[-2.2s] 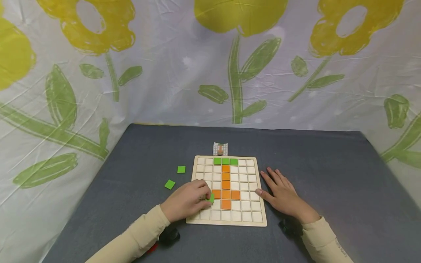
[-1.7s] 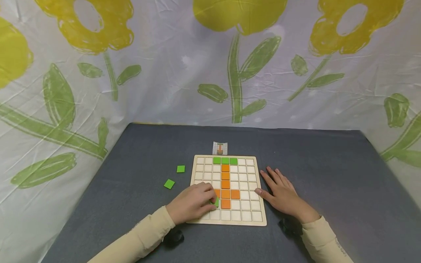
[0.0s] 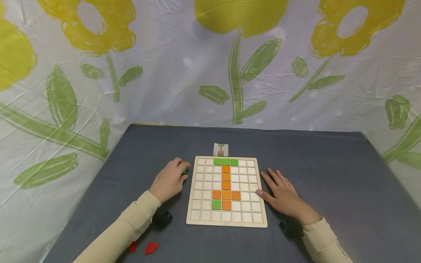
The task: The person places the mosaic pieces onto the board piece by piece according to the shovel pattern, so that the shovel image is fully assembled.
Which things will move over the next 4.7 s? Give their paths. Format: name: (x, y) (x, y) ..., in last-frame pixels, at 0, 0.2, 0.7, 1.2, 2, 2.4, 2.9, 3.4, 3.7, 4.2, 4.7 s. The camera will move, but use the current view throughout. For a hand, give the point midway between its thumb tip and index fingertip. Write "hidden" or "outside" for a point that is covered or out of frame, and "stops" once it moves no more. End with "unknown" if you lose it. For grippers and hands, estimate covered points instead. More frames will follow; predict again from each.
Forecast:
green square tile: (184, 171) (182, 170) (182, 171) (183, 168) (229, 182) (236, 195) (237, 206) stops
left hand: (185, 170) (179, 171) (178, 170) (182, 167) (225, 184) (230, 196) (231, 208) (232, 208) (233, 208) (209, 190) (171, 182)

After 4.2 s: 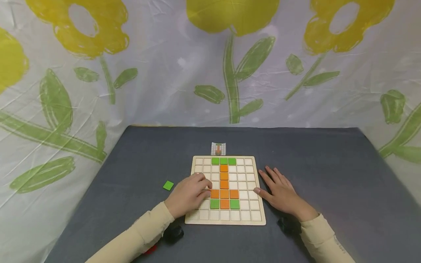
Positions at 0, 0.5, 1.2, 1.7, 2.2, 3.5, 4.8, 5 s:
green square tile: (168, 186) (168, 186) (168, 184) (179, 181) (198, 188) (225, 215) stops
left hand: (207, 190) (169, 183) (165, 184) (175, 182) (196, 188) (221, 217) (215, 210) (194, 205)

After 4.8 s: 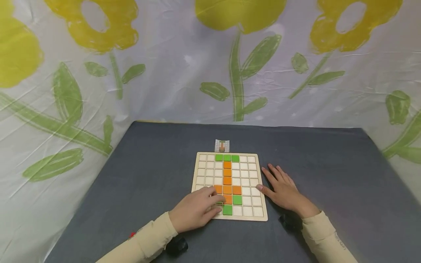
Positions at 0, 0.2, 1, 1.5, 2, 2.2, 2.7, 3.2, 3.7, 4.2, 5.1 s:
red quarter-circle tile: (133, 235) (133, 235) (133, 235) (132, 239) (140, 235) (143, 228) (172, 204) (205, 205) (215, 209) stops
left hand: (218, 205) (198, 199) (138, 228) (131, 241) (140, 234) (143, 228) (168, 202) (199, 202) (210, 206) (214, 206) (209, 205)

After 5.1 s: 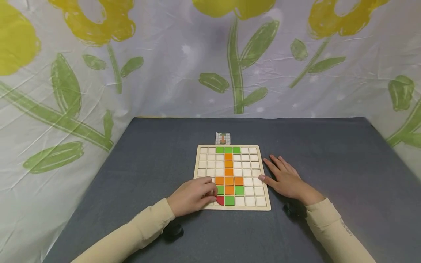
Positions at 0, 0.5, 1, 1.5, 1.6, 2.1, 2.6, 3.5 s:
red quarter-circle tile: (157, 230) (157, 230) (159, 229) (159, 222) (161, 217) (179, 197) (214, 191) (240, 199)
left hand: (211, 197) (186, 198) (160, 226) (158, 224) (160, 221) (180, 199) (215, 194) (238, 203)

